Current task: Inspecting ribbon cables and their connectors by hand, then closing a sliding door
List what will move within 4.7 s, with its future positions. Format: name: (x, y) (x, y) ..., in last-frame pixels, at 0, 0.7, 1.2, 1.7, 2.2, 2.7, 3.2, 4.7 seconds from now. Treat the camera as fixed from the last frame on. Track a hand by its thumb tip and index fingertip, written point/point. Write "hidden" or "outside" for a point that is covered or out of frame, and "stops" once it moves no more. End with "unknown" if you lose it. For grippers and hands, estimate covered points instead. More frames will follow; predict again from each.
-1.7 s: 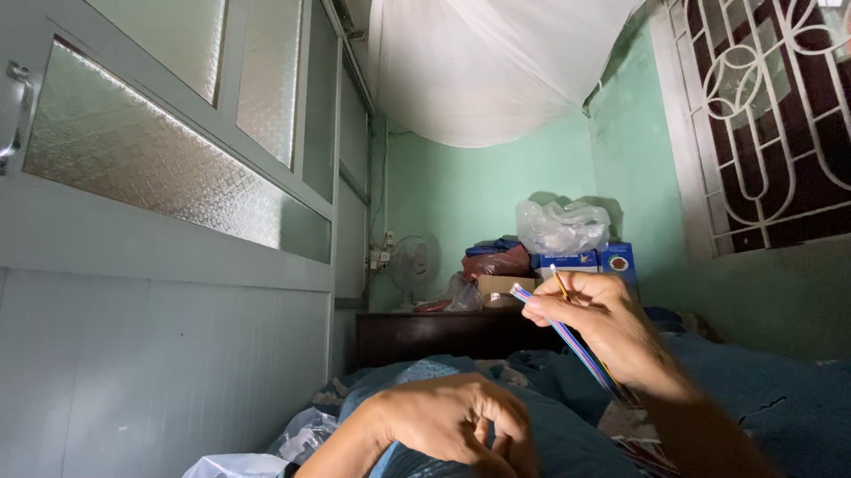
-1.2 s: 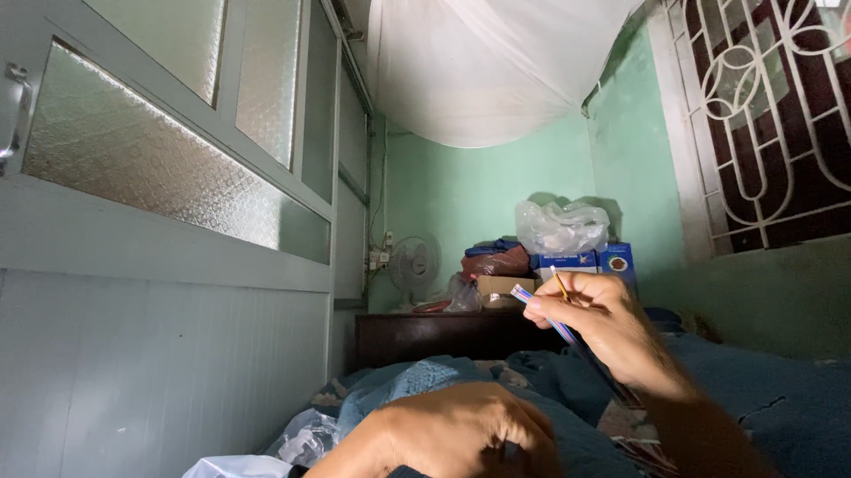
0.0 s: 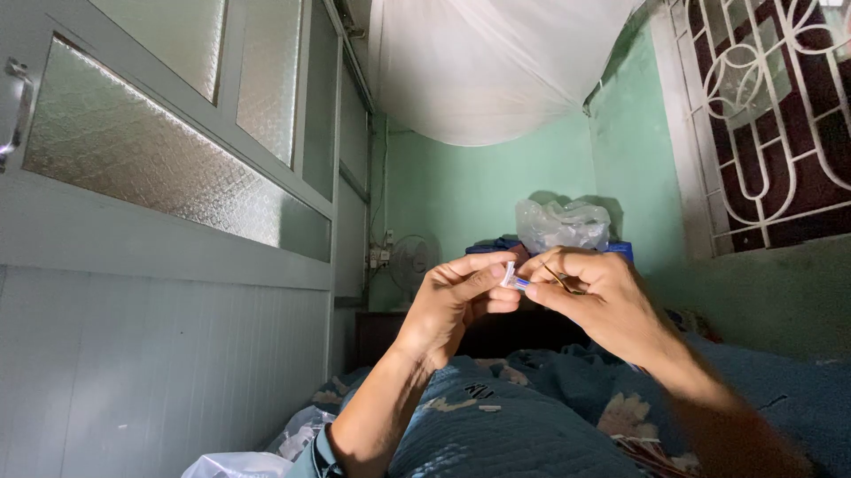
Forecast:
rainbow ribbon cable: (528, 284) (526, 288) (571, 335) (554, 287) (543, 272) (543, 270) (543, 272) (532, 275)
left hand: (502, 270)/(511, 260) (508, 276)/(513, 261) (506, 278)/(507, 258) (522, 278)/(516, 278) (512, 271)/(516, 274) (498, 268)/(496, 251) (503, 265)/(508, 253) (510, 287)/(514, 262)
right hand: (527, 293)/(527, 294) (530, 292)/(541, 305) (524, 294)/(522, 299) (517, 291)/(518, 294) (520, 280)/(522, 293) (525, 279)/(528, 290) (532, 283)/(534, 293) (519, 285)/(519, 299)

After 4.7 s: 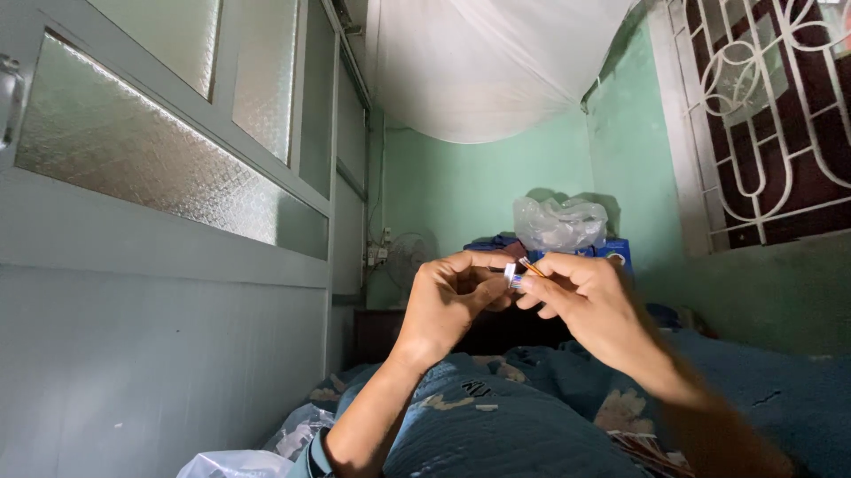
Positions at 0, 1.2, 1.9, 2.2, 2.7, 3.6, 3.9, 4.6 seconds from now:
rainbow ribbon cable: (532, 272) (525, 273) (554, 326) (547, 323) (557, 330) (529, 300) (544, 322) (551, 351)
small white connector housing: (509, 272) (511, 264) (512, 268) (509, 257) (535, 252) (521, 224) (518, 251) (514, 265)
left hand: (509, 285)/(513, 260) (508, 268)/(513, 268) (510, 267)/(509, 284) (507, 258)/(506, 275) (538, 270)/(534, 277) (551, 354)/(547, 358) (552, 361)/(544, 340) (516, 274)/(520, 286)
right hand: (518, 282)/(518, 297) (511, 279)/(507, 291) (513, 280)/(511, 291) (507, 274)/(504, 279) (528, 266)/(525, 272) (537, 291)/(532, 279) (545, 276)/(544, 278) (530, 294)/(529, 298)

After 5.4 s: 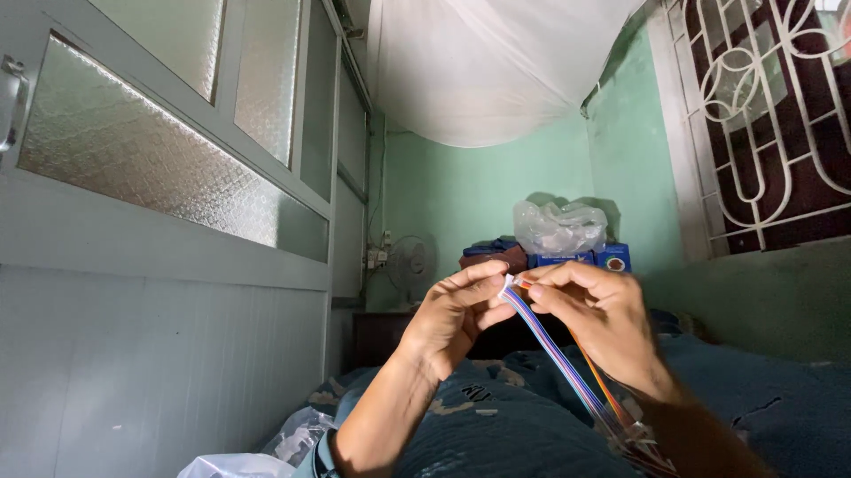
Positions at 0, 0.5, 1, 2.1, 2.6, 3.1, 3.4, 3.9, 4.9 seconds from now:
rainbow ribbon cable: (564, 361) (566, 362) (568, 358) (567, 350) (566, 349) (562, 346) (558, 346) (579, 343) (607, 348)
small white connector housing: (507, 284) (510, 284) (519, 281) (516, 282) (515, 274) (507, 269) (503, 270) (530, 283) (556, 291)
left hand: (504, 280)/(508, 268) (507, 275)/(510, 270) (524, 290)/(519, 274) (517, 289)/(518, 279) (518, 286)/(517, 278) (520, 276)/(517, 275) (508, 273)/(506, 281) (511, 320)/(515, 308) (501, 408)/(510, 411)
right hand: (528, 292)/(527, 294) (534, 289)/(532, 296) (538, 288)/(536, 294) (532, 288)/(526, 295) (531, 285)/(522, 289) (522, 297)/(521, 291) (516, 301)/(515, 297) (555, 311)/(563, 331) (578, 313)/(588, 334)

